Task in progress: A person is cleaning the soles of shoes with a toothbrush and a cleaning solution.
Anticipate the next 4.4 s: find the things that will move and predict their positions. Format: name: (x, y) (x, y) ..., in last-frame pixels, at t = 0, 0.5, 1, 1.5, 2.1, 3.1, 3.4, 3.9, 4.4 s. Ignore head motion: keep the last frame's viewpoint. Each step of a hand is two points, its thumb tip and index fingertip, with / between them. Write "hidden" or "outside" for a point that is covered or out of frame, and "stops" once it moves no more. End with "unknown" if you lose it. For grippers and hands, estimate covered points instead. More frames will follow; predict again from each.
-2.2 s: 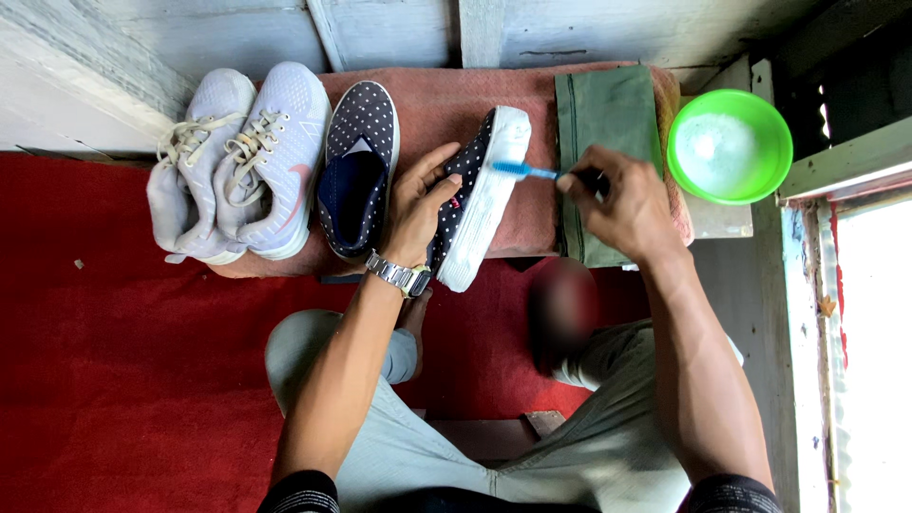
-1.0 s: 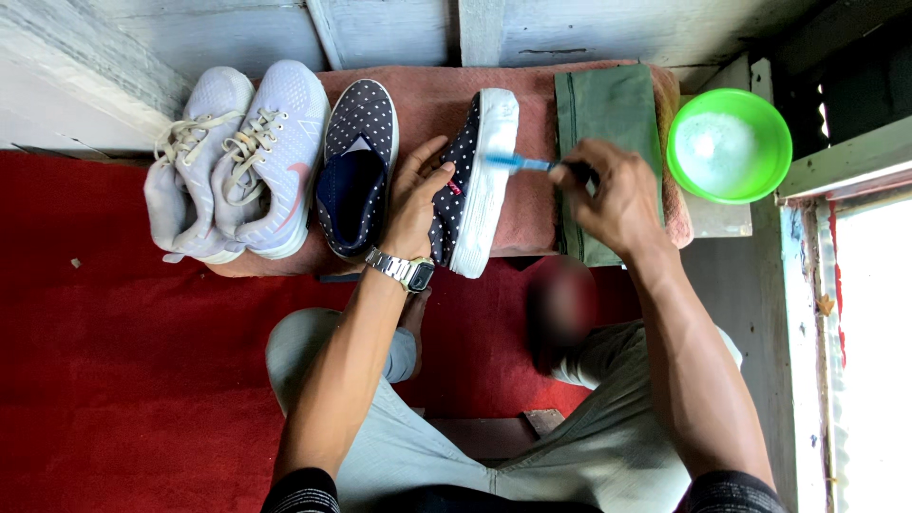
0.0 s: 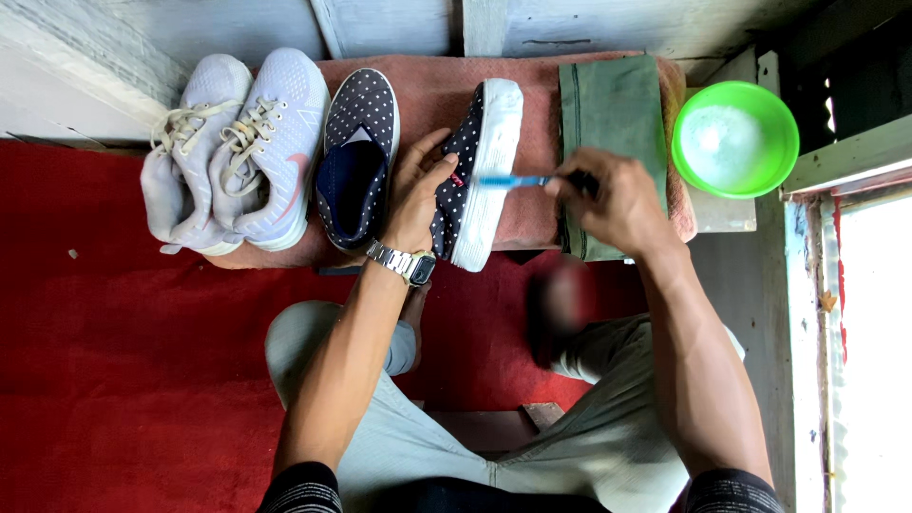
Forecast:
blue toothbrush: (536, 181) (542, 166) (544, 163) (534, 181) (531, 188) (534, 220) (535, 205) (533, 212) (532, 191)
right hand: (553, 185)/(557, 181) (564, 175)/(558, 172) (566, 170)/(566, 165) (554, 186)/(552, 184) (556, 199)/(551, 191) (552, 228)/(550, 224) (562, 212)/(555, 206) (555, 217)/(549, 212) (554, 202)/(551, 193)

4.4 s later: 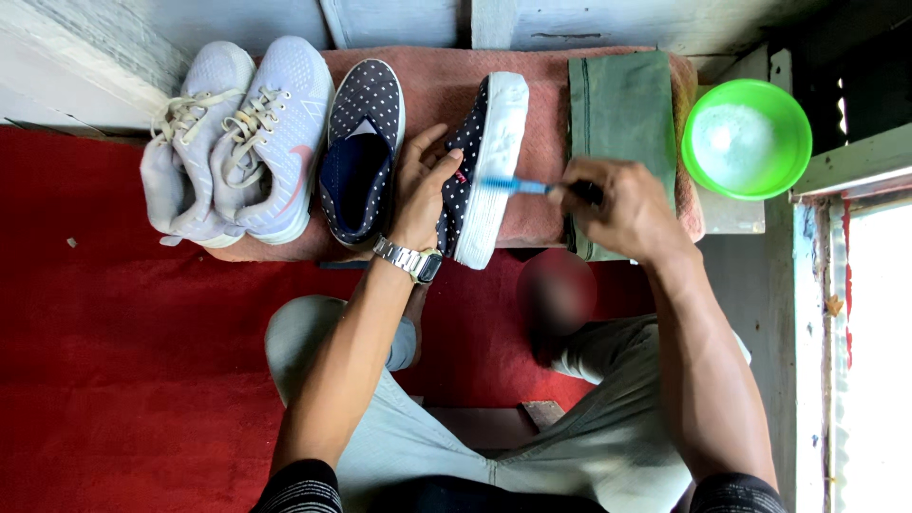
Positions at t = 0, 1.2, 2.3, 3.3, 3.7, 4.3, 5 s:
blue toothbrush: (540, 188) (544, 199) (748, 147) (668, 125) (544, 173) (544, 171) (542, 163)
left hand: (461, 151)/(448, 124) (457, 142)/(471, 150) (460, 140)/(472, 134) (457, 140)/(475, 134) (457, 143)/(467, 141) (459, 137)/(471, 136) (452, 142)/(463, 135)
right hand: (563, 200)/(560, 191) (564, 205)/(567, 201) (756, 157)/(775, 161) (670, 135)/(682, 136) (561, 181)/(568, 170) (562, 178)/(566, 170) (557, 164)/(568, 162)

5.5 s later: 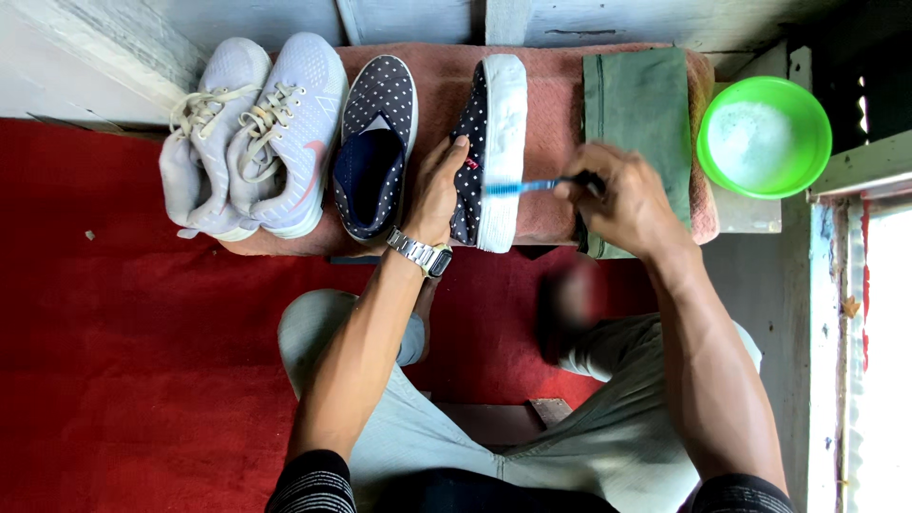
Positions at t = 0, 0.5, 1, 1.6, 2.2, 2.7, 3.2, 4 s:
blue toothbrush: (546, 185) (544, 182) (552, 168) (555, 167) (555, 168) (550, 184) (547, 200) (555, 174)
right hand: (567, 185)/(563, 182) (567, 181)/(561, 176) (576, 174)/(573, 166) (582, 178)/(577, 169) (588, 179)/(575, 165) (585, 195)/(569, 184) (574, 206)/(566, 197) (582, 185)/(579, 176)

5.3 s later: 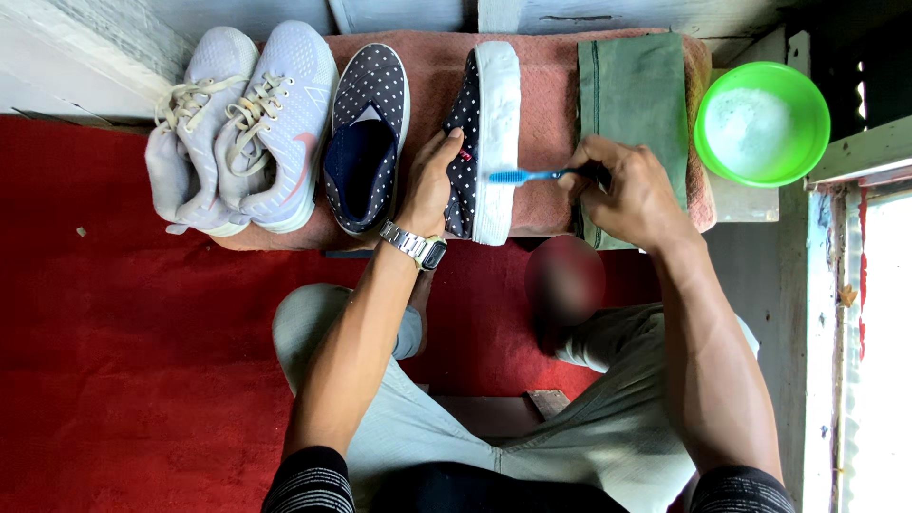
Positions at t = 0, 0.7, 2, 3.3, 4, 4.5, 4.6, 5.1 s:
blue toothbrush: (549, 175) (550, 171) (549, 225) (559, 143) (535, 199) (549, 183) (547, 188) (540, 195)
right hand: (574, 182)/(571, 172) (580, 181)/(572, 168) (578, 231)/(562, 220) (573, 162)/(576, 155) (547, 209)/(548, 207) (578, 196)/(572, 190) (580, 195)/(566, 188) (567, 206)/(557, 203)

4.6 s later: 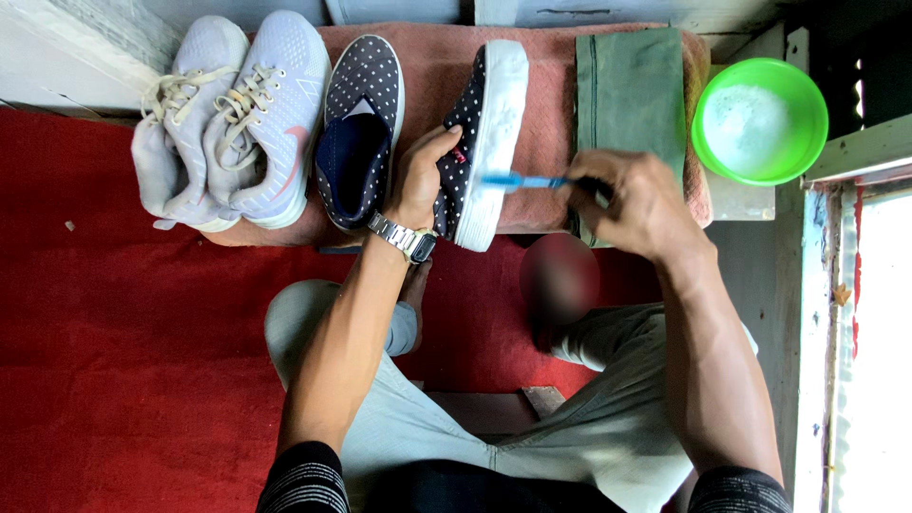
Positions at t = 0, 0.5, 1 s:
blue toothbrush: (544, 182) (538, 190) (538, 214)
right hand: (578, 190)/(564, 183) (565, 201)/(554, 198) (568, 224)/(550, 215)

